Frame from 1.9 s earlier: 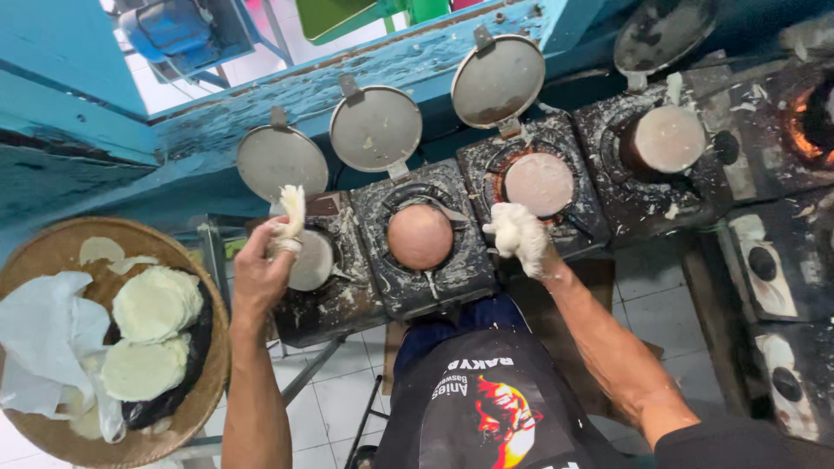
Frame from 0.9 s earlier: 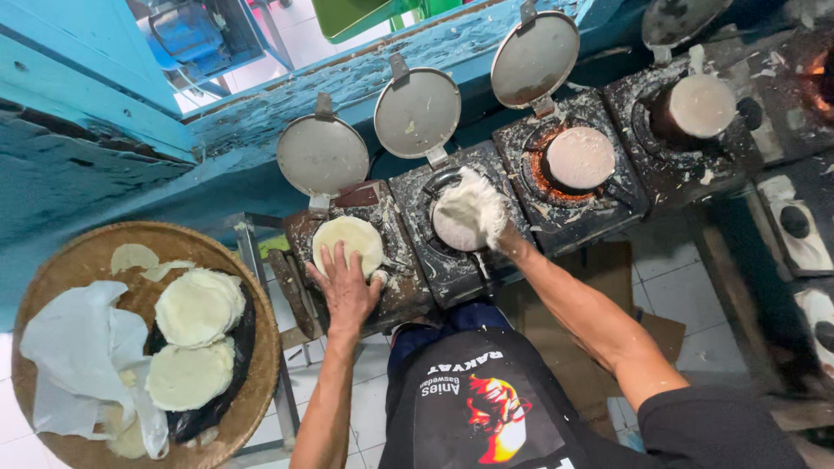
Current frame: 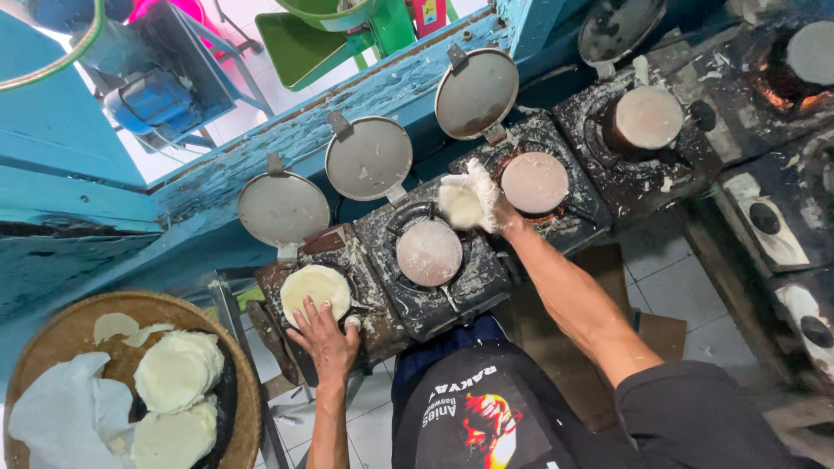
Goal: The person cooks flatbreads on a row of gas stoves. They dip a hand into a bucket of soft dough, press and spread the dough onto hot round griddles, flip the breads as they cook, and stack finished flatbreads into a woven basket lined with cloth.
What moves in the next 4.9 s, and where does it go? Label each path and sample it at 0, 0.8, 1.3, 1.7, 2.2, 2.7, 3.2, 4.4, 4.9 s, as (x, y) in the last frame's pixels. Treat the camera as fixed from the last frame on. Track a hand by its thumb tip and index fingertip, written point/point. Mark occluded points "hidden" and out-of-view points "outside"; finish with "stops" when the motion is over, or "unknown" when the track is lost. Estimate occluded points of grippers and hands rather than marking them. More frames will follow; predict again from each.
lump of soft white dough: (469, 199) (469, 214) (442, 243) (374, 324) (347, 306) (321, 299) (329, 282) (348, 268) (330, 303)
small stack of pale flatbreads: (315, 294) (318, 297) (299, 285) (133, 423) (177, 432) (170, 441) stops
left hand: (350, 326)/(325, 304) (357, 335)/(328, 308) (300, 303)/(287, 293) (98, 455)/(103, 424) (161, 454)/(132, 450) (314, 364)/(298, 335) (347, 363)/(333, 335) stops
right hand: (482, 161)/(453, 179) (479, 181)/(449, 195) (448, 219)/(423, 226) (372, 281)/(347, 296) (335, 302)/(326, 296) (316, 317)/(300, 301) (315, 309)/(306, 292) (354, 254)/(342, 244) (337, 290)/(326, 283)

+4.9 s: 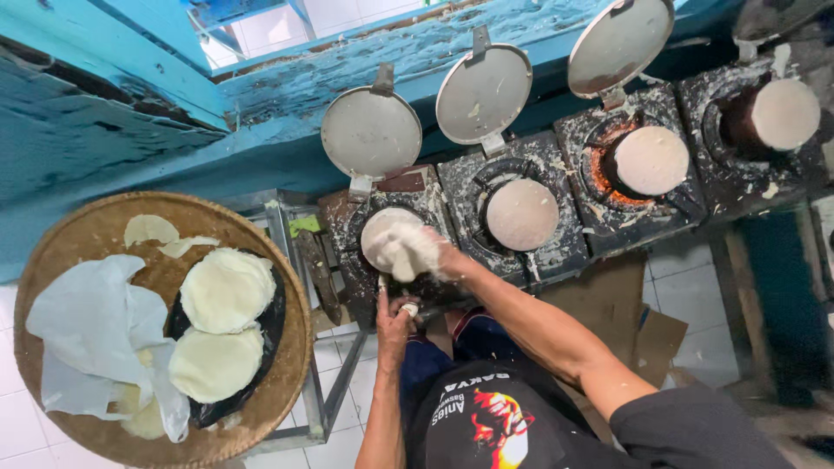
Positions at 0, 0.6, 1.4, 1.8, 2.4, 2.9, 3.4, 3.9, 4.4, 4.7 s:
lump of soft white dough: (407, 248) (440, 245) outside outside outside outside outside outside outside outside
left hand: (409, 308)/(387, 280) (417, 346)/(414, 325) outside/(640, 464) outside outside outside outside outside outside outside
right hand: (418, 235)/(404, 225) (430, 255)/(418, 239) outside outside outside outside outside outside outside outside

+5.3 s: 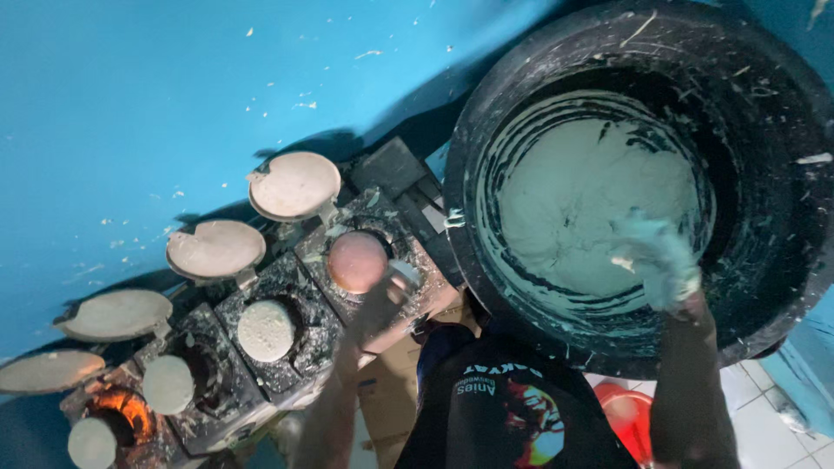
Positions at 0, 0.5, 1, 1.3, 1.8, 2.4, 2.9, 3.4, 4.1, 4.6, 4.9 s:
lump of soft white dough: (658, 258) (425, 258) (330, 258) (342, 262) (350, 245) (341, 293) (316, 302) (389, 253) (389, 314) (340, 343) (261, 330)
small stack of pale flatbreads: (401, 275) (275, 325) (261, 330) (258, 330) (265, 327) (263, 326) (266, 327) (261, 332) (262, 332) (178, 388) (143, 388)
left hand: (404, 298)/(402, 282) (260, 330)/(244, 322) (246, 339)/(232, 326) (304, 335)/(281, 327) (303, 348)/(282, 328) (305, 326)/(276, 320) (270, 329)/(253, 322) (286, 308)/(239, 296) (300, 309)/(254, 317) (161, 402)/(170, 385) (162, 398)/(153, 381)
right hand: (677, 308)/(647, 238) (423, 262)/(408, 234) (320, 262)/(328, 233) (337, 268)/(341, 244) (341, 261)/(343, 241) (324, 302)/(319, 285) (305, 323)/(301, 307) (367, 258)/(362, 244) (372, 330)/(370, 299) (325, 347)/(326, 322) (247, 335)/(250, 319)

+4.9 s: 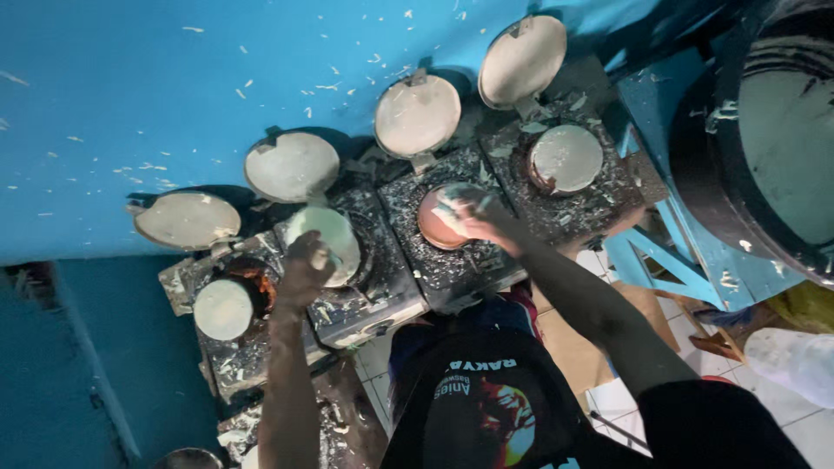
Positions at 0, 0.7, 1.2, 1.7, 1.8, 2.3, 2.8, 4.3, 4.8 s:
lump of soft white dough: (459, 208) (458, 209) (458, 199) (444, 216) (448, 210) (499, 183) (456, 209) (349, 221) (359, 192)
small stack of pale flatbreads: (323, 245) (323, 252) (323, 252) (328, 248) (328, 248) (330, 246) (242, 324) outside outside
left hand: (330, 265)/(324, 245) (338, 286)/(335, 266) (339, 286)/(336, 264) (353, 274)/(327, 262) (348, 272)/(328, 263) (357, 283)/(338, 265) (259, 359)/(254, 344) outside/(264, 458) (249, 324)/(209, 309)
right hand: (450, 208)/(442, 198) (452, 214)/(447, 205) (449, 210)/(441, 204) (441, 220)/(430, 217) (457, 209)/(443, 207) (499, 168)/(482, 172) (450, 178)/(434, 186) (327, 241)/(330, 221) (351, 197)/(355, 175)

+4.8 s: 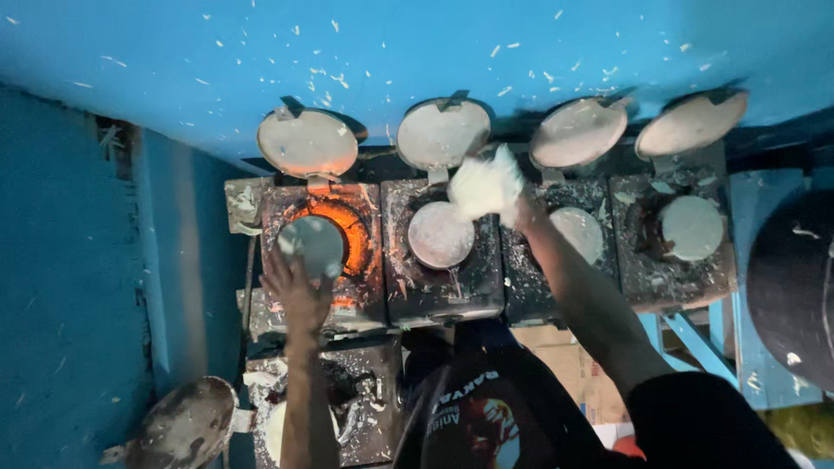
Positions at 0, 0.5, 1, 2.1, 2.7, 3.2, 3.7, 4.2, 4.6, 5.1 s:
lump of soft white dough: (486, 185) (523, 234) (519, 252) (493, 262) (497, 270) (475, 247) (502, 264) (495, 258) (470, 250) (306, 225)
thin round flatbread: (311, 248) (311, 248) (284, 251) (274, 241) (314, 243) (314, 243) (314, 243) (313, 243) (253, 252) (285, 422)
small round griddle pan: (314, 248) (314, 248) (290, 251) (282, 244) (313, 246) stops
left hand: (334, 274)/(299, 244) (308, 249)/(263, 231) (339, 244)/(286, 223) (302, 286)/(302, 283) (370, 285)/(363, 288) (324, 260)/(318, 237) (303, 269)/(313, 249) (324, 276)/(322, 262) (244, 294)/(244, 279) (311, 437)/(299, 428)
right hand: (480, 187)/(486, 167) (521, 212)/(504, 203) (521, 235)/(492, 242) (486, 234)/(462, 252) (489, 246)/(464, 264) (484, 219)/(439, 233) (503, 235)/(464, 248) (490, 241)/(458, 253) (459, 229)/(436, 243) (298, 241)/(307, 232)

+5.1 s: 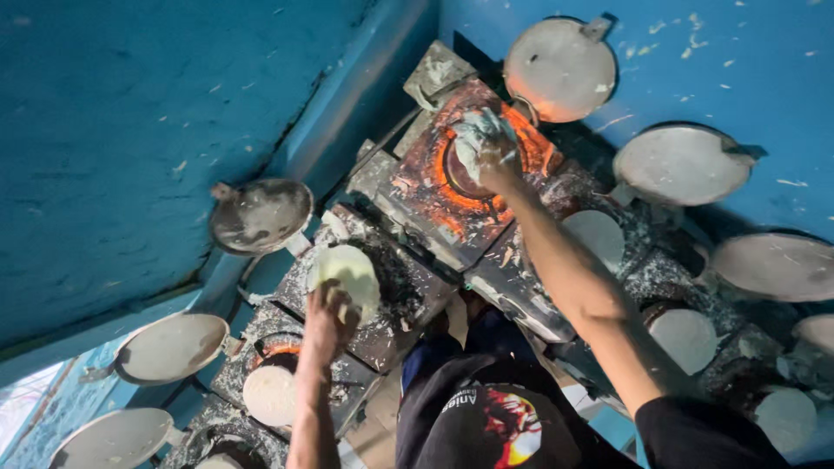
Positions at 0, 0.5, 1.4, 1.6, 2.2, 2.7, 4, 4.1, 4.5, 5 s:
lump of soft white dough: (482, 141) (478, 160) (548, 166) (552, 203) (486, 260) (455, 303) (341, 289) (336, 327) (324, 298) (389, 281)
small stack of pale flatbreads: (343, 283) (338, 296) (343, 289) (334, 286) (337, 295) (297, 340) (244, 423) (248, 417) (258, 404) (258, 404)
left hand: (352, 309)/(348, 294) (354, 338)/(347, 310) (372, 281)/(344, 282) (368, 285)/(336, 285) (384, 280)/(347, 275) (296, 349)/(297, 327) (293, 421)/(273, 396) (299, 406)/(277, 386) (311, 388)/(288, 383) (314, 376)/(279, 375)
right hand: (467, 149)/(474, 147) (450, 174)/(457, 164) (532, 161)/(518, 155) (544, 186)/(525, 179) (494, 233)/(466, 231) (461, 271)/(429, 275) (327, 317)/(316, 288) (319, 340)/(303, 311) (310, 318)/(289, 299) (375, 277)/(366, 273)

